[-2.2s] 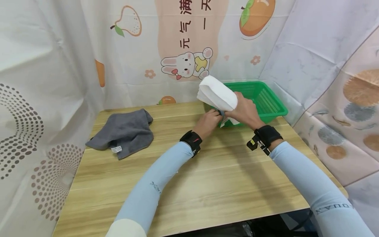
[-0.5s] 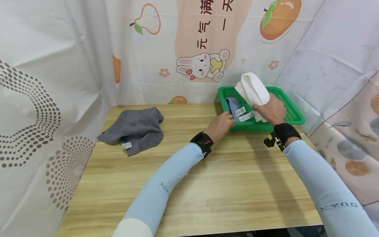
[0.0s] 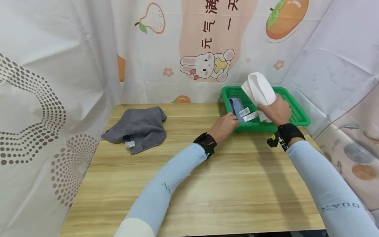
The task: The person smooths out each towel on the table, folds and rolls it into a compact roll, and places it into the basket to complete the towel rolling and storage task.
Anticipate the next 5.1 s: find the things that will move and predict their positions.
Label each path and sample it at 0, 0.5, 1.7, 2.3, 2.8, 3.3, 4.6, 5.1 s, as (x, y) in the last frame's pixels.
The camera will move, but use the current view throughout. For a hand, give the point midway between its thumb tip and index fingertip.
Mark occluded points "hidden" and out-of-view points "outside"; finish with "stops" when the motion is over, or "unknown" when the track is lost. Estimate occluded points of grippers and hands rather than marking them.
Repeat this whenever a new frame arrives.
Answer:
white towel: (259, 91) (261, 91) (260, 97) (259, 99) (257, 100) (255, 103) (251, 103) (252, 105)
right hand: (271, 101) (273, 101) (272, 103) (270, 102) (268, 104) (266, 106) (259, 107) (259, 109)

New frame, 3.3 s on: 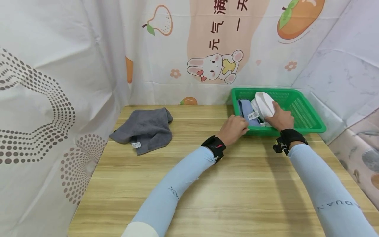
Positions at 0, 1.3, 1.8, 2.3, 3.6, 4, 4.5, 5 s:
dark gray towel: (146, 130) (146, 130) (146, 130) (147, 125) (185, 145) (194, 147) (201, 165) (203, 158)
left hand: (252, 130) (252, 129) (250, 129) (166, 139) (136, 113) (119, 115) (121, 117) (125, 121)
right hand: (276, 108) (268, 109) (268, 112) (266, 112) (256, 132) (275, 140) (273, 129) (286, 123)

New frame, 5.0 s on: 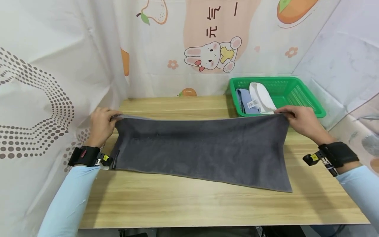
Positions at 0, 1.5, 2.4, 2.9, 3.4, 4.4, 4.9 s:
dark gray towel: (203, 150) (201, 160) (199, 155) (224, 151) (223, 150) (203, 159) (206, 159)
left hand: (123, 115) (124, 154) (130, 141) (165, 132) (172, 136) (162, 158) (170, 160)
right hand: (286, 112) (275, 166) (257, 139) (181, 145) (185, 144) (232, 134) (242, 134)

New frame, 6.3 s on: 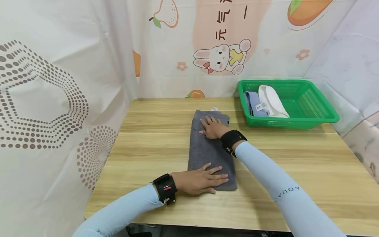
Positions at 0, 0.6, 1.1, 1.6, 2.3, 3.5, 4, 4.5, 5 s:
dark gray towel: (211, 150) (211, 146) (210, 143) (211, 144) (210, 141) (209, 142) (210, 139) stops
left hand: (225, 188) (230, 187) (205, 181) (200, 180) (202, 166) (198, 174) (199, 164) (200, 157) (199, 159)
right hand: (203, 126) (198, 124) (220, 160) (234, 180) (234, 166) (230, 171) (231, 163) (230, 158) (230, 158)

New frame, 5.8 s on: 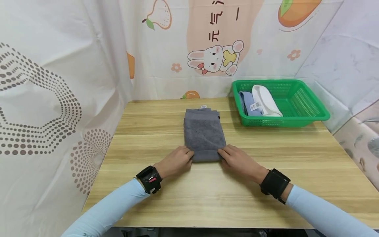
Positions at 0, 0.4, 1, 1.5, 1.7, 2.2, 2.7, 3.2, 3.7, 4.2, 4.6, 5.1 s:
dark gray towel: (204, 136) (204, 137) (203, 137) (204, 138) (204, 137) (201, 140) (201, 142) (199, 141) stops
left hand: (195, 159) (196, 153) (195, 156) (193, 154) (192, 154) (192, 154) (192, 150) (192, 155) (192, 153) (192, 150) stops
right hand: (224, 156) (223, 152) (224, 154) (224, 159) (224, 155) (224, 152) (223, 153) (224, 154) (219, 150) (219, 144) (218, 145) (215, 147)

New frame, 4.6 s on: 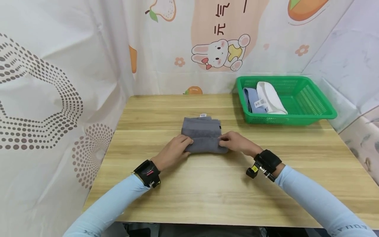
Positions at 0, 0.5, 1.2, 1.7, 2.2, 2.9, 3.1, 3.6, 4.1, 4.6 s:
dark gray towel: (203, 136) (201, 136) (201, 140) (201, 140) (200, 140) (202, 141) (201, 140) (201, 139) (201, 144) (201, 145)
left hand: (195, 149) (194, 147) (194, 143) (195, 147) (194, 145) (193, 141) (192, 141) (194, 138) (194, 145) (193, 151)
right hand: (222, 142) (218, 145) (217, 143) (218, 149) (219, 143) (219, 137) (217, 138) (216, 141) (214, 143) (213, 143)

